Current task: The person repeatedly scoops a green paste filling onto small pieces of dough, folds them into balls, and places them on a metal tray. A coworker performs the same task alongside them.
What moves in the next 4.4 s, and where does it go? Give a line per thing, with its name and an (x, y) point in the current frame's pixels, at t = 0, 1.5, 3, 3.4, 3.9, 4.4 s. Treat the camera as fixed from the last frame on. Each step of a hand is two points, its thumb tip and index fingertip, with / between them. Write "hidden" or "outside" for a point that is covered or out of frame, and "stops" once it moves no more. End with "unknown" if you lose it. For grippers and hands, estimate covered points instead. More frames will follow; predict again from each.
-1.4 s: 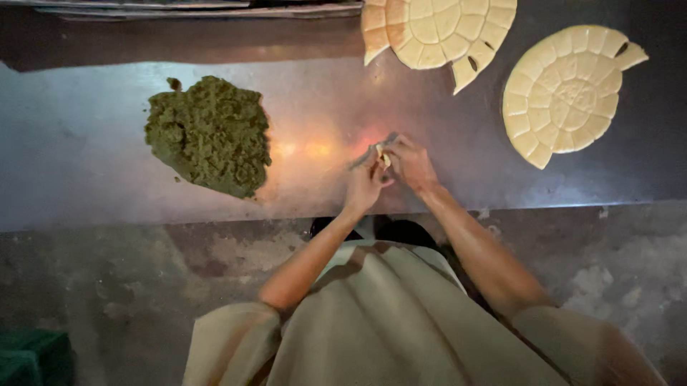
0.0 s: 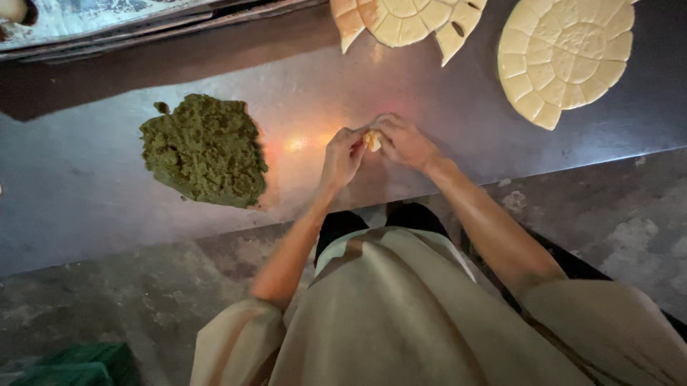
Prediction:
round pale dough ball: (372, 140) (456, 132) (430, 101) (425, 106) (427, 124) (424, 118)
flat squarish dough piece: hidden (348, 13) (324, 177) (308, 216) (302, 184) (296, 186)
left hand: (364, 144)/(369, 126) outside/(346, 7) (324, 183)/(318, 168) (310, 221)/(302, 211) (299, 191)/(294, 179) (296, 192)/(290, 180)
right hand: (381, 143)/(376, 123) (464, 135)/(466, 133) (431, 101)/(430, 93) (438, 113)/(425, 104) (433, 118)/(430, 111) (427, 117)/(425, 108)

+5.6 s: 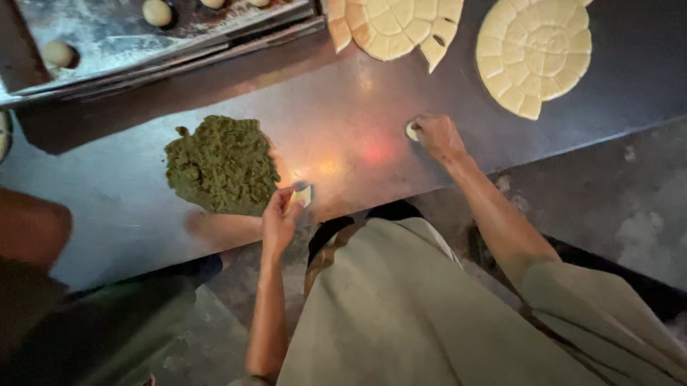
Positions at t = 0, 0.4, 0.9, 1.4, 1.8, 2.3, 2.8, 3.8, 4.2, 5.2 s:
round pale dough ball: (413, 131) (410, 133) (407, 131) (407, 128) (403, 125) (400, 125) (410, 122) (407, 115) (411, 113) (401, 117)
flat squarish dough piece: (301, 196) (308, 209) (317, 211) (313, 207) (331, 208) (334, 218) (317, 204) (338, 218) (328, 206) (329, 210)
left hand: (300, 201)/(296, 190) (309, 215)/(303, 204) (318, 216)/(312, 206) (314, 212)/(309, 202) (333, 212)/(327, 202) (335, 221)/(328, 211) (318, 209)/(313, 197) (339, 219)/(332, 211) (328, 212)/(324, 200) (329, 212)/(325, 202)
right hand: (418, 127)/(414, 123) (414, 136)/(409, 131) (415, 135)/(409, 129) (418, 132)/(408, 126) (407, 121)/(402, 116) (407, 128)/(402, 124) (415, 123)/(412, 116) (410, 115)/(412, 108) (410, 112)/(422, 111) (406, 120)/(395, 107)

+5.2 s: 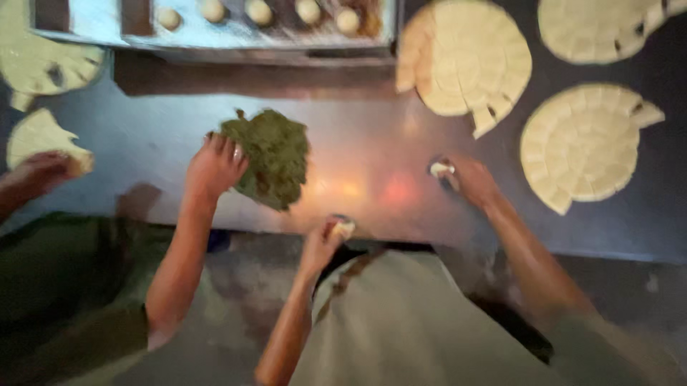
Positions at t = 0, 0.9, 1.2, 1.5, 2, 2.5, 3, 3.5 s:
round pale dough ball: (439, 169) (356, 121) (349, 126) (400, 150) (411, 157) (443, 141) (377, 144) (395, 166)
flat squarish dough piece: (342, 229) (295, 237) (315, 238) (336, 253) (328, 253) (338, 223) (345, 241) (343, 219)
left hand: (342, 231)/(342, 221) (294, 230)/(292, 222) (309, 234)/(309, 224) (330, 246)/(338, 240) (321, 246)/(327, 239) (333, 214)/(340, 209) (337, 233)/(345, 228) (341, 211)/(348, 206)
right hand: (442, 174)/(437, 159) (365, 127)/(364, 113) (343, 131)/(342, 109) (400, 138)/(399, 123) (399, 164)/(396, 147) (466, 121)/(433, 139) (382, 132)/(370, 138) (399, 165)/(395, 158)

